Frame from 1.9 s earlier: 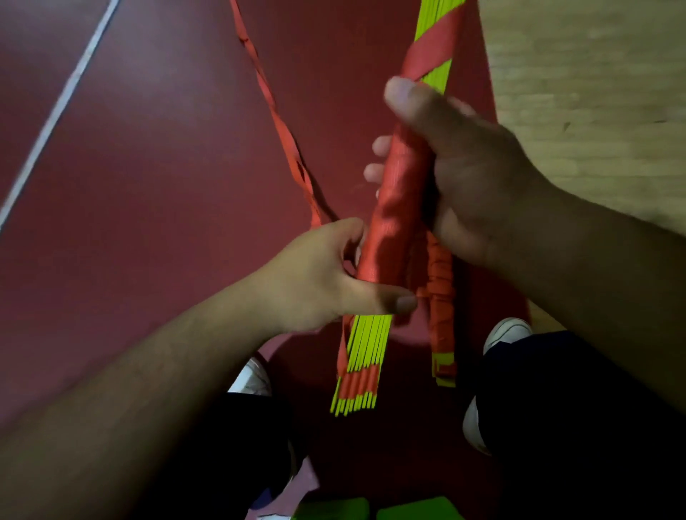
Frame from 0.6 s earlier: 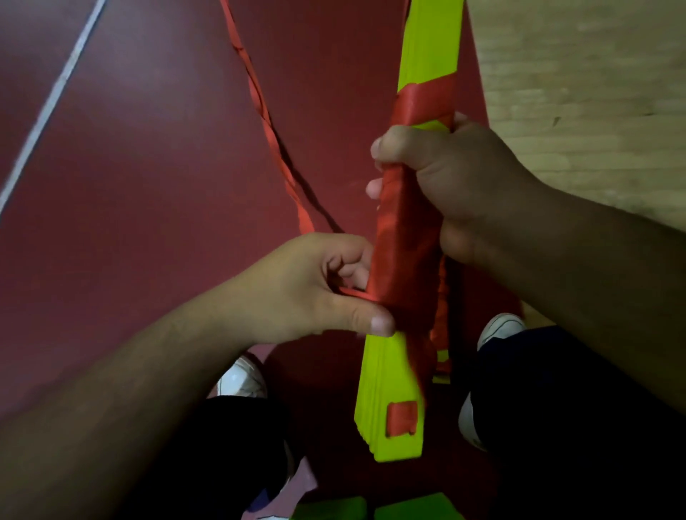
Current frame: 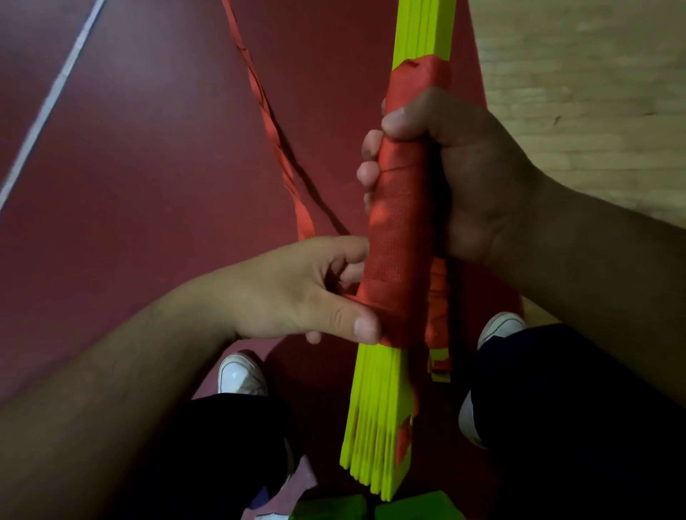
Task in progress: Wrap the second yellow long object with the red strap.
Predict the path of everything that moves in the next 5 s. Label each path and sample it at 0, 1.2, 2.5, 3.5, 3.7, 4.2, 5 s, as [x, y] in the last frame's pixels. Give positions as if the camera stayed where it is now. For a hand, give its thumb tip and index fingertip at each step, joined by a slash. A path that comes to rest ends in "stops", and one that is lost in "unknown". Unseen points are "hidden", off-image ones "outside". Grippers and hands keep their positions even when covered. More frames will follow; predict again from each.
yellow slat bundle wrapped in red: [405, 198] [406, 182] [399, 190] [400, 185] [413, 191] [409, 187] [406, 196]
left hand: [391, 337]/[380, 301] [386, 316]/[389, 300] [407, 326]/[377, 289] [406, 310]/[371, 291] [416, 317]/[378, 283] [378, 312]/[379, 280] [405, 319]/[370, 298]
right hand: [377, 124]/[390, 125] [373, 134]/[368, 98] [356, 105]/[373, 126] [377, 113]/[378, 129] [368, 96]/[383, 136] [383, 114]/[392, 123] [355, 151]/[374, 148]

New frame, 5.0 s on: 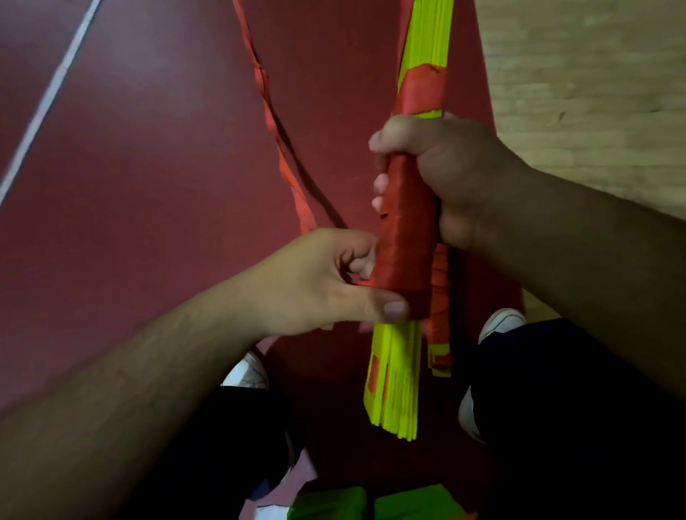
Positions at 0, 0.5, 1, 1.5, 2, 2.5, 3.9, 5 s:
yellow slat bundle wrapped in red: [411, 188] [412, 171] [417, 183] [420, 165] [409, 186] [412, 175] [420, 155] [414, 161]
long red strap: [305, 218] [311, 211] [319, 214] [315, 215] [311, 220] [313, 213] [309, 206] [301, 197]
left hand: [409, 310]/[374, 290] [416, 315]/[392, 290] [390, 325]/[382, 294] [380, 349]/[389, 310] [418, 323]/[386, 308] [388, 317]/[386, 293] [385, 326]/[385, 287] [378, 297]/[381, 246]
right hand: [360, 142]/[379, 139] [381, 107]/[383, 113] [368, 116]/[382, 120] [389, 72]/[389, 98] [358, 141]/[380, 146] [374, 109]/[392, 119] [385, 95]/[385, 81] [381, 113]/[401, 119]

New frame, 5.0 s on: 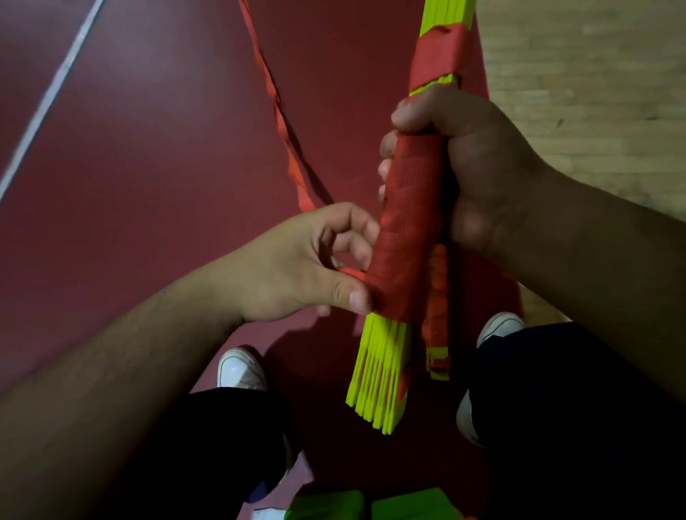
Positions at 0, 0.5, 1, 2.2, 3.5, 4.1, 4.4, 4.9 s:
yellow slat bundle wrapped in red: [418, 166] [405, 166] [426, 159] [430, 148] [418, 177] [416, 161] [419, 162] [429, 158]
long red strap: [305, 199] [316, 211] [326, 216] [319, 214] [331, 226] [326, 226] [314, 226] [325, 215]
left hand: [382, 300]/[384, 250] [400, 318]/[370, 286] [386, 313]/[407, 281] [379, 301]/[368, 290] [393, 332]/[374, 298] [389, 309]/[372, 311] [416, 302]/[372, 301] [376, 309]/[371, 306]
right hand: [386, 118]/[406, 124] [369, 103]/[369, 125] [385, 127]/[403, 108] [399, 94]/[415, 99] [376, 171]/[388, 168] [387, 132]/[370, 105] [362, 117]/[380, 132] [382, 117]/[403, 129]

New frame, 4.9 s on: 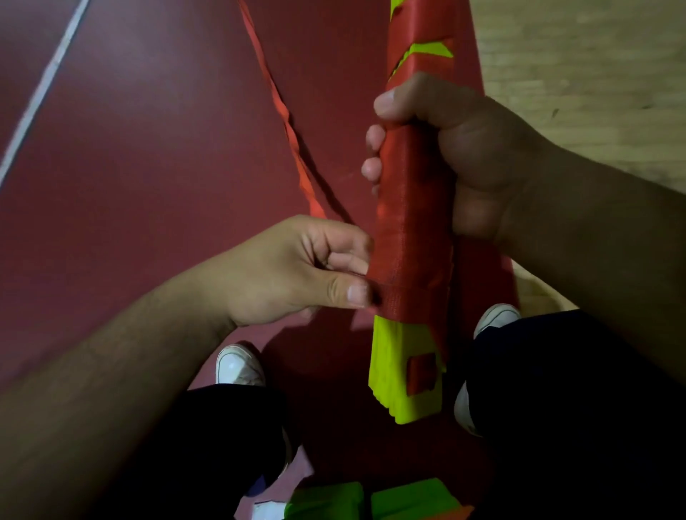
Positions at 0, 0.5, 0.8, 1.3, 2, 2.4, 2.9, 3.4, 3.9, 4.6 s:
yellow slat bundle wrapped in red: [418, 145] [407, 131] [401, 132] [407, 132] [417, 132] [416, 119] [412, 117] [427, 115] [427, 127] [414, 125]
long red strap: [315, 206] [316, 219] [305, 203] [303, 189] [289, 193] [295, 186] [293, 192] [299, 205] [289, 203] [288, 199]
left hand: [368, 299]/[363, 296] [383, 309]/[385, 332] [399, 294]/[366, 269] [361, 285]/[360, 256] [398, 280]/[360, 270] [351, 259]/[373, 242] [371, 279]/[355, 267] [375, 264]/[389, 276] [406, 291]/[361, 270] [365, 284]/[380, 251]
right hand: [370, 104]/[390, 115] [390, 76]/[378, 84] [361, 73]/[365, 105] [371, 111]/[383, 93] [363, 100]/[384, 117] [389, 78]/[406, 91] [383, 57]/[372, 89] [405, 82]/[401, 65] [364, 99]/[386, 103] [384, 84]/[394, 85]

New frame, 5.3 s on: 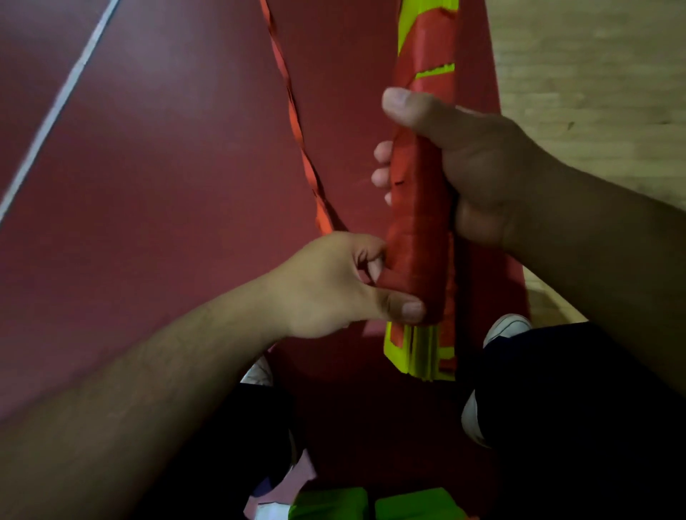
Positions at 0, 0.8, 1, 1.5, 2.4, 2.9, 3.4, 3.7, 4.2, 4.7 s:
yellow slat bundle wrapped in red: [421, 145] [437, 153] [430, 157] [421, 166] [425, 147] [370, 198] [376, 183] [376, 171] [376, 161] [346, 178]
long red strap: [326, 222] [316, 211] [311, 209] [308, 218] [323, 203] [286, 194] [256, 208] [243, 113] [274, 116] [239, 125]
left hand: [426, 318]/[384, 295] [390, 332]/[365, 298] [386, 310]/[362, 301] [387, 306]/[363, 305] [393, 292]/[388, 288] [351, 309]/[331, 308] [262, 195]/[299, 217] [272, 101]/[286, 123] [284, 158]/[300, 151] [298, 79]/[295, 129]
right hand: [376, 102]/[381, 119] [394, 135]/[401, 129] [394, 139]/[397, 132] [384, 154]/[389, 144] [399, 100]/[373, 113] [399, 231]/[347, 151] [365, 226]/[379, 197] [352, 214]/[374, 190] [338, 192]/[371, 177] [332, 216]/[353, 175]

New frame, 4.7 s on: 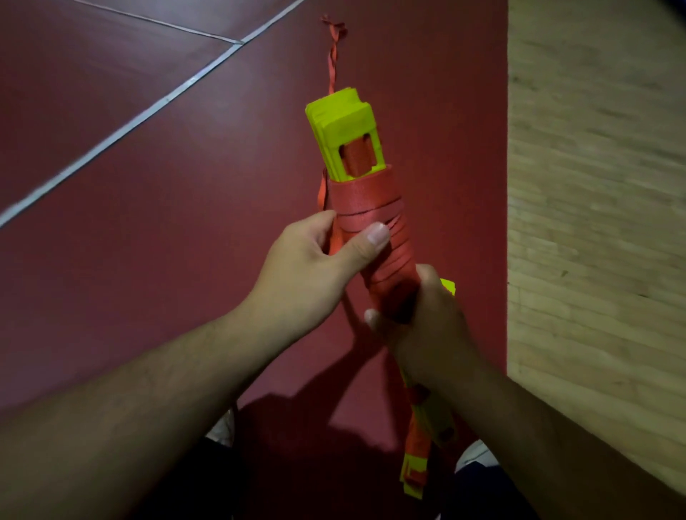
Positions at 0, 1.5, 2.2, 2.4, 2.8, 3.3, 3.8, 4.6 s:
yellow slat bundle wrapped in red: [394, 289] [384, 302] [395, 301] [391, 297] [403, 293] [421, 299] [416, 292] [394, 317]
long red strap: [334, 236] [307, 227] [317, 246] [327, 262] [322, 253] [339, 227] [323, 233] [335, 291]
left hand: [390, 222]/[373, 249] [350, 203]/[319, 259] [363, 217]/[348, 261] [337, 177]/[328, 229] [343, 151]/[347, 204] [352, 235]/[359, 249] [302, 258]/[337, 261] [342, 229]/[332, 277]
right hand: [366, 309]/[395, 284] [371, 341]/[380, 334] [383, 312]/[403, 310] [369, 337]/[387, 298] [394, 363]/[411, 351] [410, 367]/[420, 353] [408, 347]/[418, 330] [364, 372]/[389, 343]

